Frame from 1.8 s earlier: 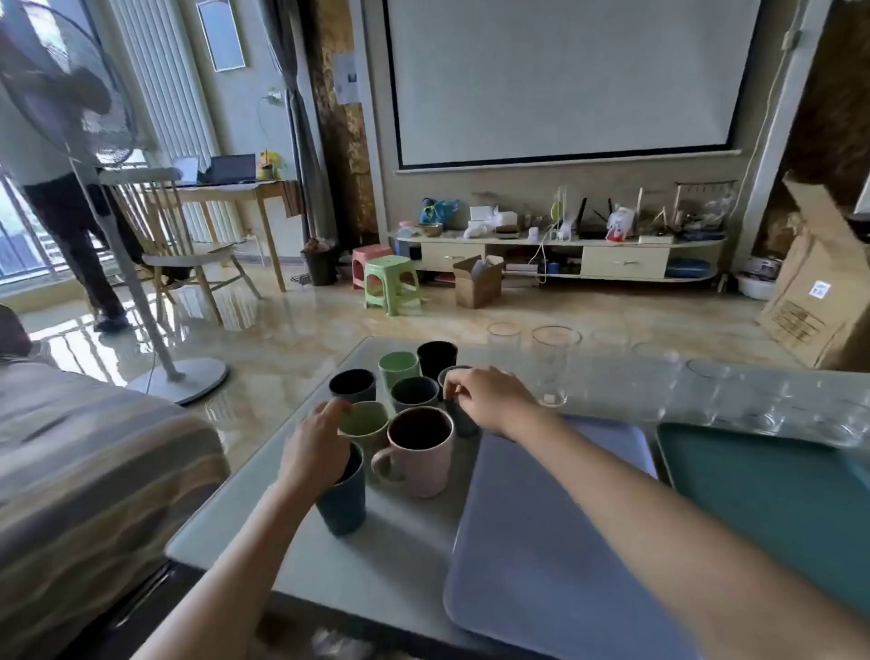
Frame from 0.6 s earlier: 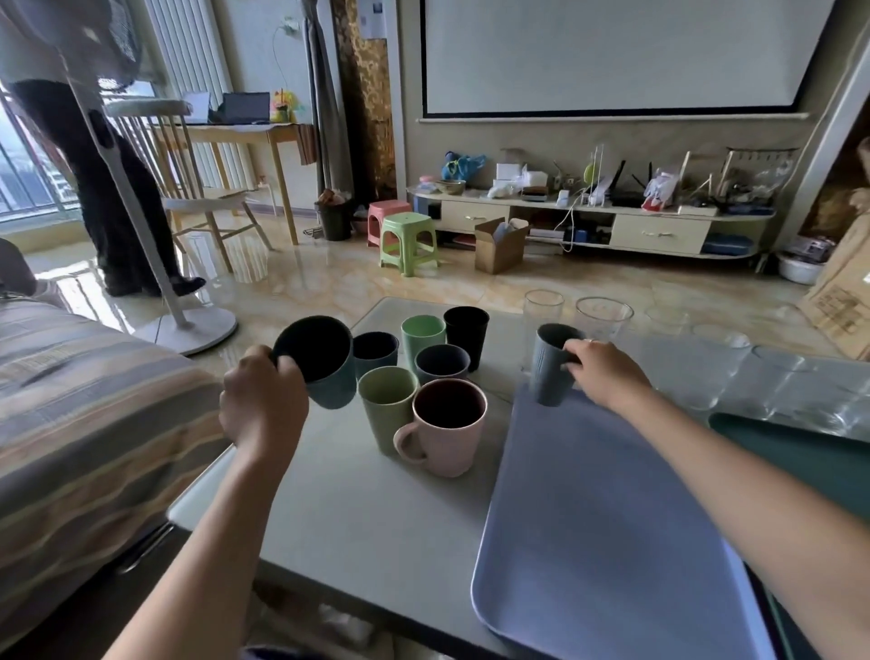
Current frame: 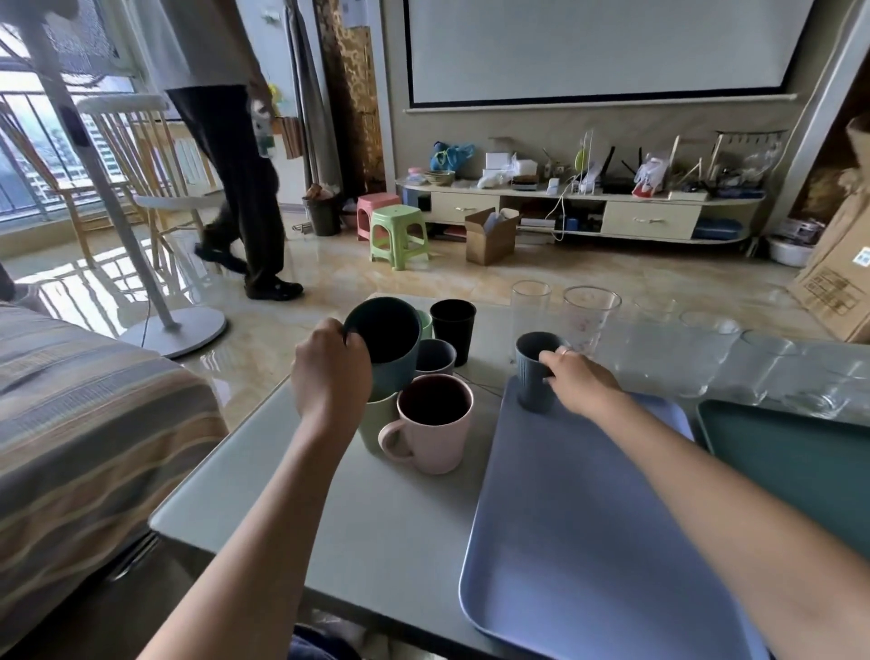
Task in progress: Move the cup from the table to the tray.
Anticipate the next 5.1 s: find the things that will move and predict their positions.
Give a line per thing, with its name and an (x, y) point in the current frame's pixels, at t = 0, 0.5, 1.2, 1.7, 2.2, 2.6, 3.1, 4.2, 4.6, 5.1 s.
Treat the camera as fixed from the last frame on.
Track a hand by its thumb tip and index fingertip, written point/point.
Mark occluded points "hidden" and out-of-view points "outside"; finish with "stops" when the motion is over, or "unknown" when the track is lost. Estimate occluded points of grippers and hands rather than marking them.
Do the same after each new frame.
light gray-blue cup: (536, 370) (545, 354) stops
teal ribbed cup: (385, 344) (452, 347) (551, 417) (539, 409) (534, 399) stops
dark gray ribbed cup: (434, 359) (434, 359) (434, 359) (434, 359) (434, 359) (434, 359) (431, 342) (528, 467) (532, 455) (532, 455)
olive green ribbed cup: (375, 423) (375, 423) (375, 423) (375, 423) (375, 423) (374, 408) (353, 403) (379, 358) (483, 372) (540, 532)
left hand: (342, 333)/(346, 338) (407, 334)/(411, 337) (412, 411)/(433, 412) (393, 403)/(411, 397) (388, 398)/(388, 410) (345, 389)/(372, 368) (349, 409)/(345, 407) (366, 362)/(361, 358) (467, 384)/(466, 367) (433, 383)/(439, 393)
right hand: (549, 370)/(547, 368) (476, 416)/(487, 332) (530, 437)/(561, 389) (518, 441)/(549, 396) (586, 430)/(574, 386) (520, 349)/(474, 331) (467, 337)/(445, 335) (550, 461)/(528, 432) (483, 401)/(512, 307) (549, 563)/(559, 474)

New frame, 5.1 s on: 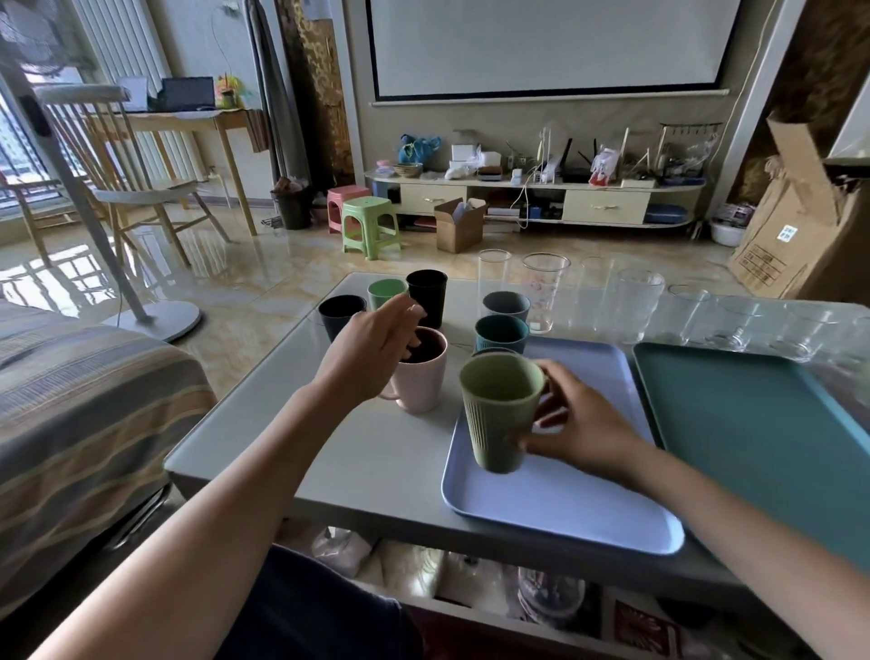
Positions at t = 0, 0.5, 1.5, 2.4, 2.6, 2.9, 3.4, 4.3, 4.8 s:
olive green ribbed cup: (500, 411) (503, 454) stops
black cup: (427, 295) (427, 295) (424, 295) (495, 228) (559, 254) (568, 314) (559, 323) (569, 311) (569, 311)
mint green cup: (386, 293) (386, 293) (389, 294) (376, 256) (387, 230) (436, 216) (468, 227) (599, 318) (563, 354)
navy blue cup: (340, 316) (340, 316) (345, 276) (361, 285) (381, 270) (426, 255) (452, 260) (502, 239) (499, 251)
left hand: (415, 306)/(420, 321) (379, 332)/(375, 354) (379, 314)/(379, 290) (360, 276)/(354, 275) (367, 253)/(362, 252) (414, 242)/(409, 240) (448, 247)/(439, 245) (501, 244)/(498, 223) (501, 262)/(500, 240)
right hand: (509, 440)/(514, 371) (533, 476)/(511, 406) (441, 293)/(423, 285) (516, 233)/(509, 226) (581, 255)/(574, 247) (583, 308)/(577, 301) (577, 311)/(570, 281) (585, 344)/(610, 313) (553, 382)/(572, 349)

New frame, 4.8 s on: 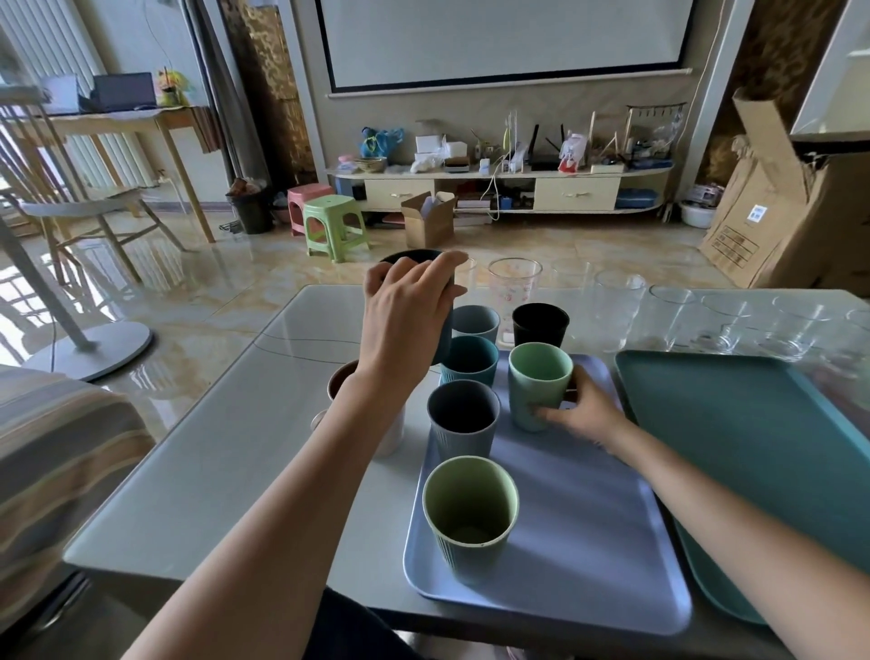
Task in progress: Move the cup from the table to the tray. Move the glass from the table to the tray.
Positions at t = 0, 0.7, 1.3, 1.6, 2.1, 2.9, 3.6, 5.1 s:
navy blue cup: (430, 305) (534, 344) (557, 444) (553, 444) (551, 431) stops
pink mug: (375, 415) (375, 415) (375, 415) (369, 407) (367, 330) (587, 330) (577, 519) (555, 518)
left hand: (454, 287)/(452, 259) (557, 309)/(558, 272) (329, 396)/(319, 372) (346, 423)/(335, 432) (333, 322)/(335, 341) (515, 377)/(493, 342) (455, 461)/(451, 459) (393, 427)/(400, 413)
right hand: (530, 411)/(549, 369) (516, 366)/(534, 304) (553, 480)/(570, 421) (552, 487)/(566, 421) (615, 433)/(607, 371) (640, 359)/(643, 342) (633, 543)/(634, 535) (663, 451)/(644, 399)

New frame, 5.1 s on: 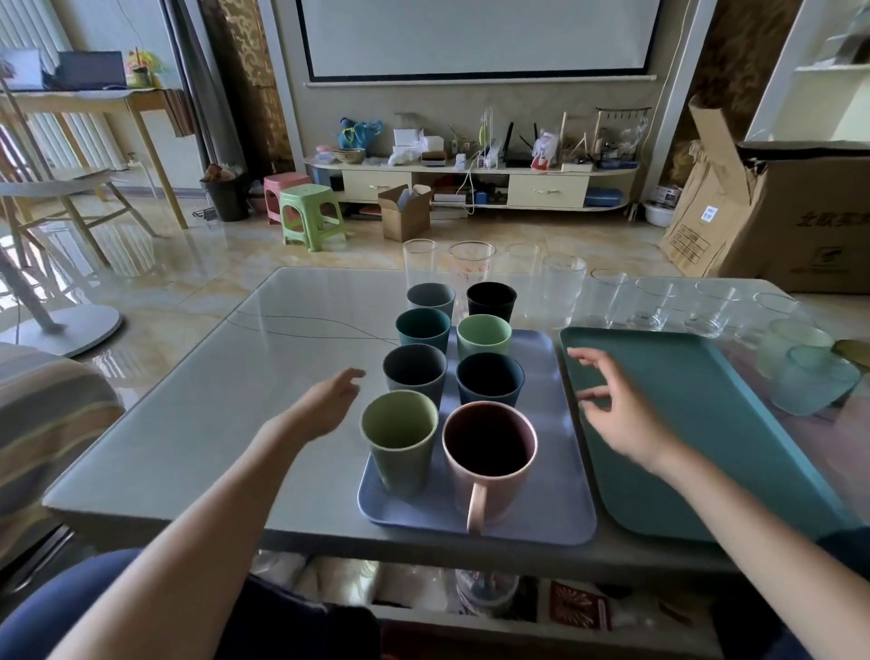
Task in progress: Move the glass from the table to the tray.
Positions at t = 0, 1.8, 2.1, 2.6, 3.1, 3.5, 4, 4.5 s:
clear textured glass: (561, 290) (536, 303) (539, 295) stops
clear glass with pink print: (472, 268) (472, 268) (469, 268) (466, 242) (542, 210) (564, 317) (547, 342) (545, 340)
left hand: (355, 387)/(362, 377) (385, 403)/(381, 377) (398, 389)/(390, 361) stops
right hand: (582, 401)/(565, 356) (541, 281)/(547, 272) (478, 255)/(475, 247) (466, 242)/(467, 247) (563, 224)/(558, 220) (575, 327)/(568, 330) (544, 343)/(549, 340) (542, 319)/(538, 319)

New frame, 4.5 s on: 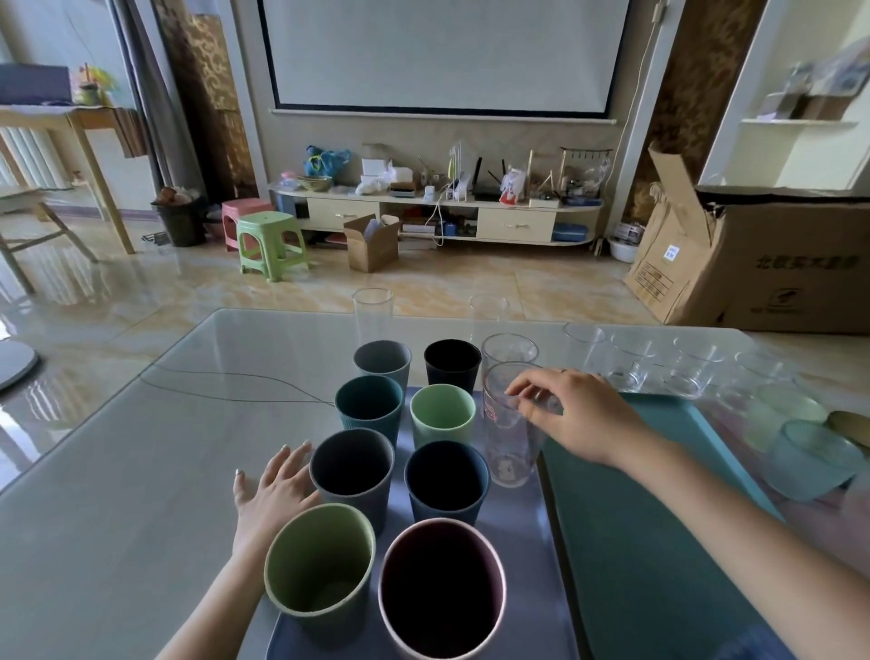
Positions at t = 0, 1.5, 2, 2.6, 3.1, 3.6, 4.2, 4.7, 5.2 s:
tall slim clear glass: (488, 314) (557, 289) (548, 501) (536, 493) stops
tall clear glass: (372, 314) (372, 314) (372, 314) (372, 314) (372, 314) (374, 318) (399, 237) (565, 346) (578, 583)
left hand: (333, 476)/(323, 439) (315, 536)/(308, 475) (304, 543)/(300, 491) (302, 538)/(299, 489) (334, 496)/(310, 451) (327, 484)/(314, 447) (325, 505)/(305, 453) (298, 571)/(299, 515) (294, 594)/(294, 535)
right hand: (508, 401)/(504, 398) (605, 280)/(599, 287) (574, 486)/(573, 501) (530, 504)/(524, 465) (410, 333)/(407, 308) (366, 319)/(362, 309) (401, 226)/(401, 213) (628, 332)/(606, 314) (609, 617)/(658, 656)

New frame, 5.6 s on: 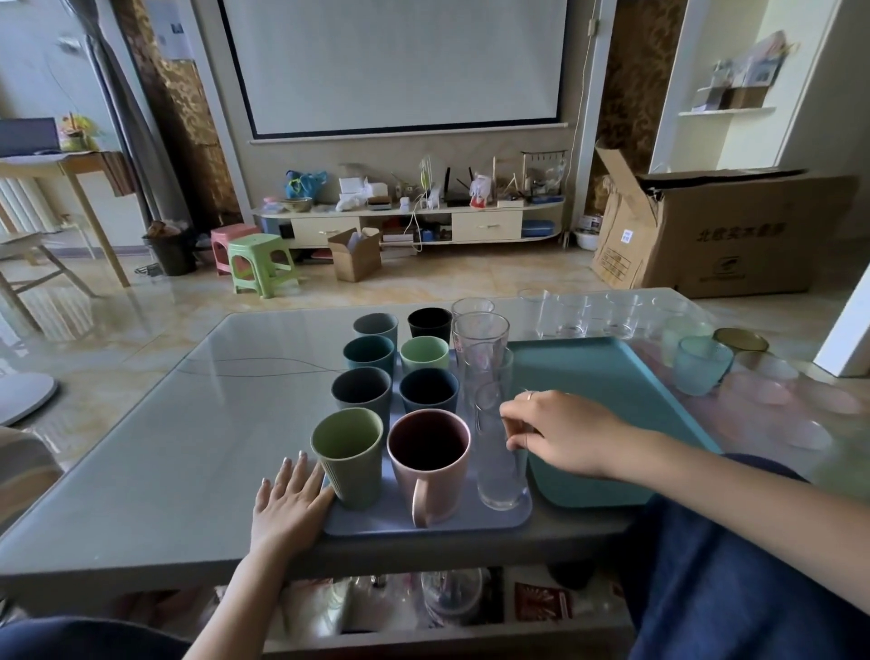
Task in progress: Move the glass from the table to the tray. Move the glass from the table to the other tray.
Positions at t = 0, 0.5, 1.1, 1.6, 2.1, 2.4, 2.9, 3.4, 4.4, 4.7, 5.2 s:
tall clear glass: (502, 446) (437, 386) stops
lavender tray: (426, 430) (426, 430) (422, 429) (390, 400) (377, 384) stops
dark green tray: (598, 408) (598, 408) (598, 408) (598, 408) (598, 408) (598, 408) (602, 411) (575, 410) (581, 414) stops
small clear glass: (533, 313) (533, 313) (533, 313) (533, 313) (533, 313) (533, 313) (533, 313) (533, 313) (514, 310) (504, 326) (503, 325)
left hand: (329, 487)/(328, 452) (332, 491)/(334, 457) (329, 481)/(331, 456) (302, 437)/(309, 431) (286, 427)/(286, 417) (284, 463)/(287, 470) (503, 433)/(496, 440) (501, 394)/(481, 365) (492, 391)/(494, 368) stops
right hand: (504, 439)/(518, 438) (541, 499)/(552, 519) (520, 491)/(523, 509) (473, 455)/(471, 457) (459, 438)/(459, 438) (530, 420)/(520, 421) (608, 477)/(608, 431) (573, 483)/(563, 430) (521, 298)/(517, 307) (505, 319)/(504, 327) (563, 292)/(566, 281)

